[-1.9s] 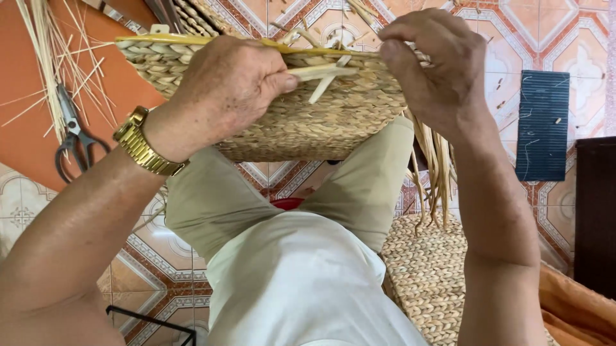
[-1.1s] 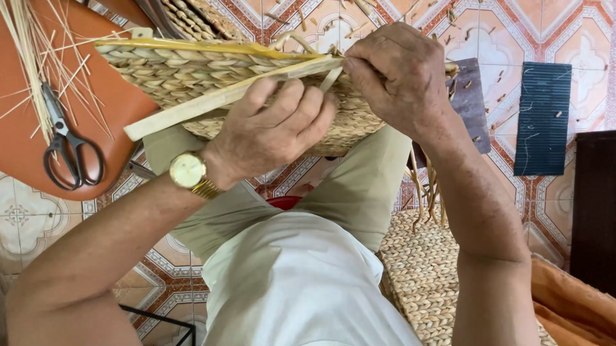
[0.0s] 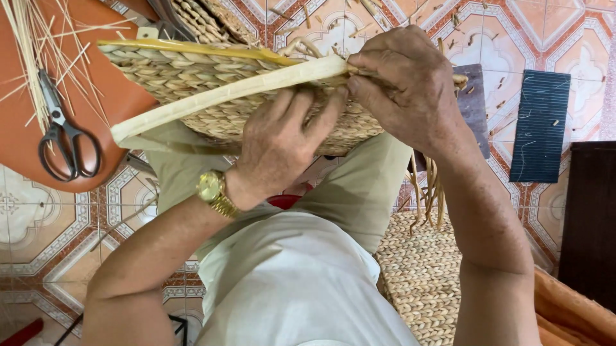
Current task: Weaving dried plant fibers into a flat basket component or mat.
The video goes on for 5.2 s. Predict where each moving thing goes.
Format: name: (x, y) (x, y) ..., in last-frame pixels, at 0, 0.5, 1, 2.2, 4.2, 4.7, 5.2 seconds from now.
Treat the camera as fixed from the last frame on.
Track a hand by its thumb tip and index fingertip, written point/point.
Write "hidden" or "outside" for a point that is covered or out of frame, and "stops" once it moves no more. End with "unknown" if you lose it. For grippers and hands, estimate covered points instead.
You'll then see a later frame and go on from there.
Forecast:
woven fiber panel with yellow rim: (255, 98) (260, 90) (261, 89) (266, 101) (286, 102) stops
long flat dried fiber strip: (207, 98) (227, 118) (222, 121) (203, 86) (327, 23) (382, 17) (407, 26)
left hand: (322, 118)/(339, 91) (330, 107)/(343, 75) (342, 87)/(339, 70) (356, 95)/(352, 89) unknown
right hand: (358, 80)/(358, 66) (371, 79)/(367, 72) (377, 75)/(362, 69) (370, 80)/(358, 68) (336, 72)/(356, 71) (350, 70)/(358, 64) (351, 75)/(357, 59)

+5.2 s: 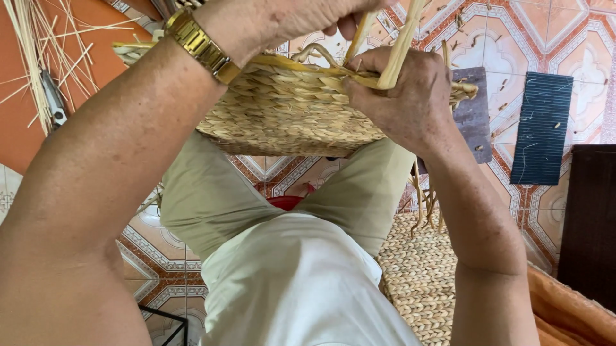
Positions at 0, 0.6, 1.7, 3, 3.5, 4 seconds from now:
woven fiber panel with yellow rim: (287, 106) (285, 106) (251, 110) (276, 107) stops
long flat dried fiber strip: (406, 34) (406, 35) (380, 16) (298, 167) (305, 170) (304, 165)
left hand: (374, 1)/(365, 22) outside/(363, 21) (349, 119)/(350, 104) (312, 165)/(310, 158) (313, 173)/(315, 159) (248, 151)/(254, 146)
right hand: (351, 81)/(357, 66) (350, 83)/(363, 72) (362, 78)/(363, 75) (349, 93)/(357, 76) (343, 113)/(358, 76) (355, 77)/(357, 81)

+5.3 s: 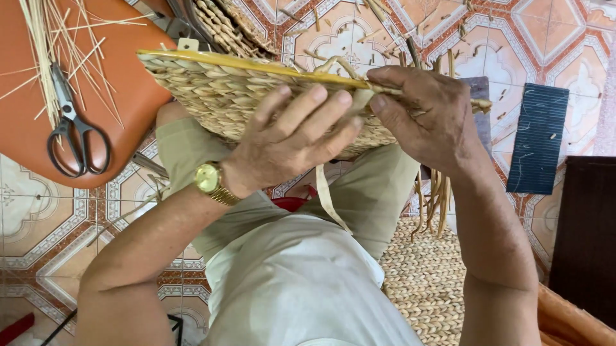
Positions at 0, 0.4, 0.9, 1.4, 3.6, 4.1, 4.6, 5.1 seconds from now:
woven fiber panel with yellow rim: (284, 88) (289, 100) (323, 128) (319, 121) (303, 107) (305, 108) (301, 108) (299, 111)
long flat dried fiber strip: (321, 173) (321, 195) (202, 105) (187, 113) (388, 30) (381, 29) (373, 29) (372, 32)
left hand: (335, 132)/(350, 121) (352, 156)/(352, 140) (322, 119)/(331, 104) (312, 125)/(322, 109) unknown
right hand: (374, 98)/(378, 78) (376, 79)/(378, 83) (373, 101)/(361, 66) (361, 92)/(360, 76) (358, 95)/(364, 90) (353, 96)/(361, 90) (350, 96)/(366, 92) (349, 98)/(368, 88)

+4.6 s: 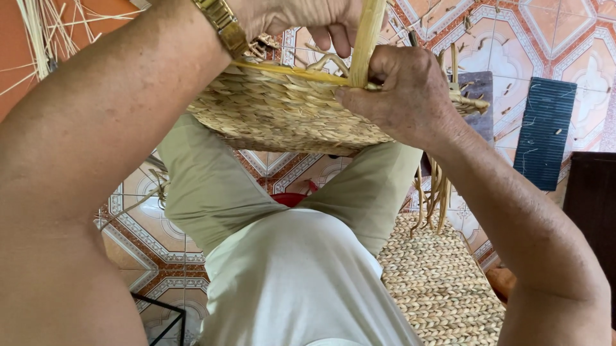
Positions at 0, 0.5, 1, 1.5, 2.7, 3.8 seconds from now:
woven fiber panel with yellow rim: (296, 109) (294, 111) (296, 112) (302, 121) (268, 96) (288, 107)
long flat dried fiber strip: (370, 27) (369, 30) (369, 31) (365, 34) (323, 212) (334, 172)
left hand: (370, 27)/(364, 42) (352, 24)/(353, 46) (363, 43)/(357, 61) (331, 63)/(337, 36) (336, 143)/(343, 132) (318, 158)/(323, 153)
right hand: (346, 96)/(363, 92) (346, 97)/(364, 87) (346, 96)/(367, 76) (356, 86)/(365, 91) (354, 95)/(363, 79) (351, 112)/(366, 83)

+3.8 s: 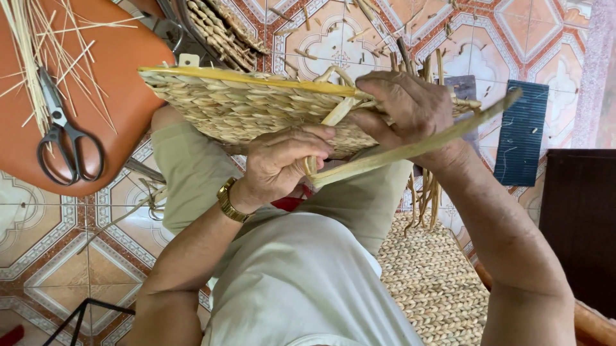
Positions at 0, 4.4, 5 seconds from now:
woven fiber panel with yellow rim: (289, 109) (310, 111) (316, 115)
long flat dried fiber strip: (337, 173) (357, 26) (355, 23)
left hand: (320, 159)/(325, 154) (324, 7)/(328, 8) (311, 53)/(303, 44)
right hand: (352, 113)/(366, 85) (362, 60)/(351, 21) (363, 45)/(362, 41)

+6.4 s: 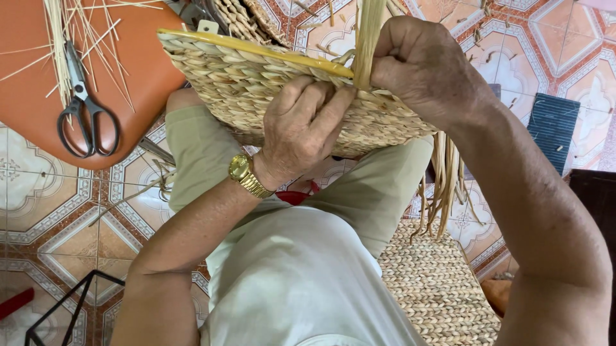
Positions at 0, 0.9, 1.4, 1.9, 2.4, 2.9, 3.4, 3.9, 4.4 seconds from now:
woven fiber panel with yellow rim: (265, 96) (258, 95) (266, 97) (263, 98) (270, 97) (303, 103) (304, 101) (304, 98) (302, 90)
long flat dried fiber strip: (370, 27) (369, 28) (460, 54) (431, 32) (409, 32) (336, 150) (334, 133) (299, 131) (300, 120)
left hand: (345, 104)/(352, 84) (343, 96)/(343, 81) (351, 106)/(358, 89) (347, 91)/(342, 78) (346, 87)/(343, 85) (318, 214)/(314, 213) (338, 133)/(343, 140) (285, 147)/(289, 142) (282, 134)/(282, 138)
right hand: (370, 71)/(371, 71) (357, 68)/(353, 54) (363, 129)/(351, 72) (363, 111)/(355, 74) (364, 106)/(359, 81) (363, 83)/(370, 37) (361, 91)/(373, 47) (361, 99)/(371, 68) (352, 116)/(379, 58)

